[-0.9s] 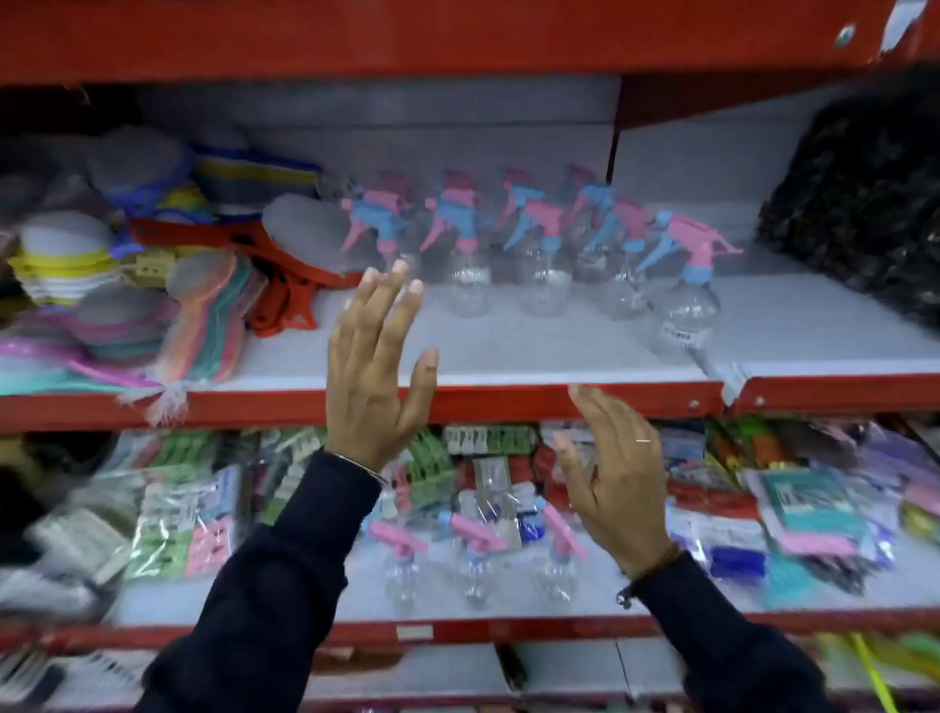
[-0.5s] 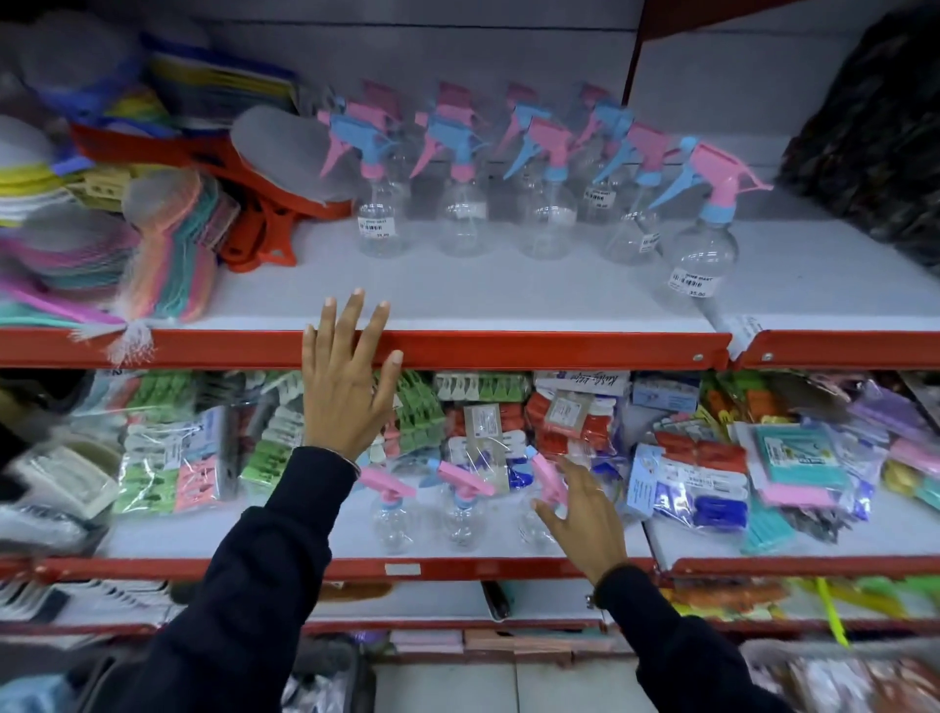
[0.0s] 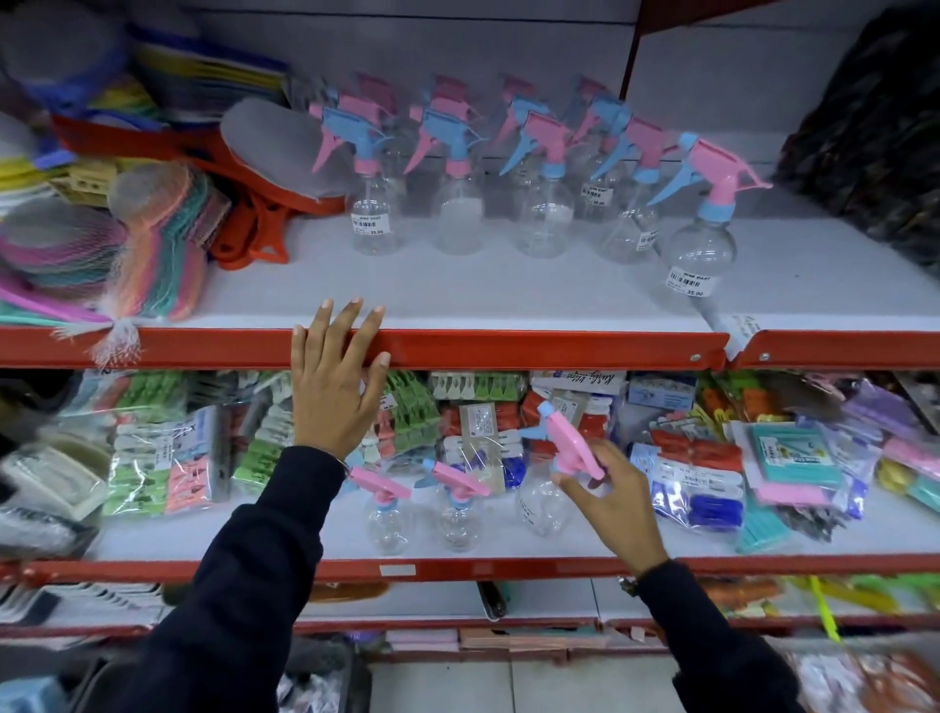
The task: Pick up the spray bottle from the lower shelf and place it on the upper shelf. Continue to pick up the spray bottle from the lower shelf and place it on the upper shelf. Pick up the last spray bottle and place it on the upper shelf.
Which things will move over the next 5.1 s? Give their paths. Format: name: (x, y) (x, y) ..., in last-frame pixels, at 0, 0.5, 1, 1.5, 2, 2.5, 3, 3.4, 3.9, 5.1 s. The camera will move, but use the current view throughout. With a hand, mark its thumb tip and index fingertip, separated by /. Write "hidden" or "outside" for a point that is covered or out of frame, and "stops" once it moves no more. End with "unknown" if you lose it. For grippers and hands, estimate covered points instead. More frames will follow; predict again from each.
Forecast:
clear spray bottle with pink head: (554, 472) (618, 206) (556, 230) stops
clear spray bottle with pink head: (460, 509) (460, 509) (460, 509) (460, 509) (454, 505) (473, 441) (443, 190) (438, 226) (440, 225) (448, 231)
clear spray bottle with pink head: (388, 512) (388, 512) (388, 512) (388, 512) (388, 512) (388, 512) (388, 512) (388, 512) (388, 512) (349, 378)
left hand: (380, 348)/(374, 306) (380, 351)/(374, 308) (379, 351)/(375, 310) (371, 351)/(367, 311) (317, 344)/(308, 306) (317, 343)/(310, 303) (317, 343)/(312, 305) (316, 343)/(314, 306) (316, 346)/(312, 307) (242, 341)/(231, 298)
right hand: (555, 477)/(563, 452) (624, 181)/(650, 174) (552, 222)/(572, 214) (573, 230)/(595, 205) (449, 512)/(464, 464) (471, 447)/(484, 419) (436, 180)/(465, 169) (428, 212)/(456, 209) (444, 213)/(466, 196) (324, 381)/(356, 345)

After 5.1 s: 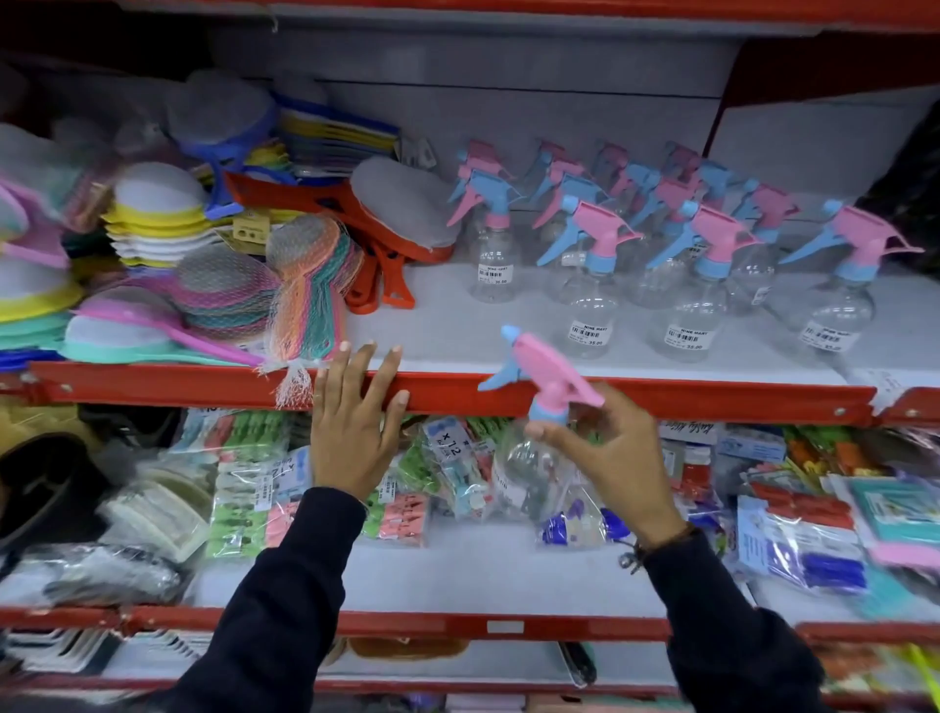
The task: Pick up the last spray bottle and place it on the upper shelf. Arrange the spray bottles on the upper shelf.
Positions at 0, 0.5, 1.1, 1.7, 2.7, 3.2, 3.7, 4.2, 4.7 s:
clear spray bottle with pink head: (538, 428) (496, 263) (489, 282) stops
clear spray bottle with pink head: (848, 285) (848, 285) (848, 285) (848, 285) (848, 285) (848, 285) (863, 288) (823, 287) (826, 288)
left hand: (398, 386)/(387, 344) (398, 387)/(390, 346) (404, 383)/(394, 345) (460, 332)/(452, 282) (601, 317)/(570, 273) (703, 340)/(663, 286) (837, 353)/(809, 297) (800, 337)/(759, 287) (802, 343)/(759, 295)
right hand: (532, 431)/(549, 396) (486, 250)/(507, 244) (491, 268)/(505, 253) (522, 280)/(533, 338) (733, 287)/(672, 288) (791, 280)/(725, 309) outside/(903, 289) outside/(851, 306) (922, 273)/(818, 306)

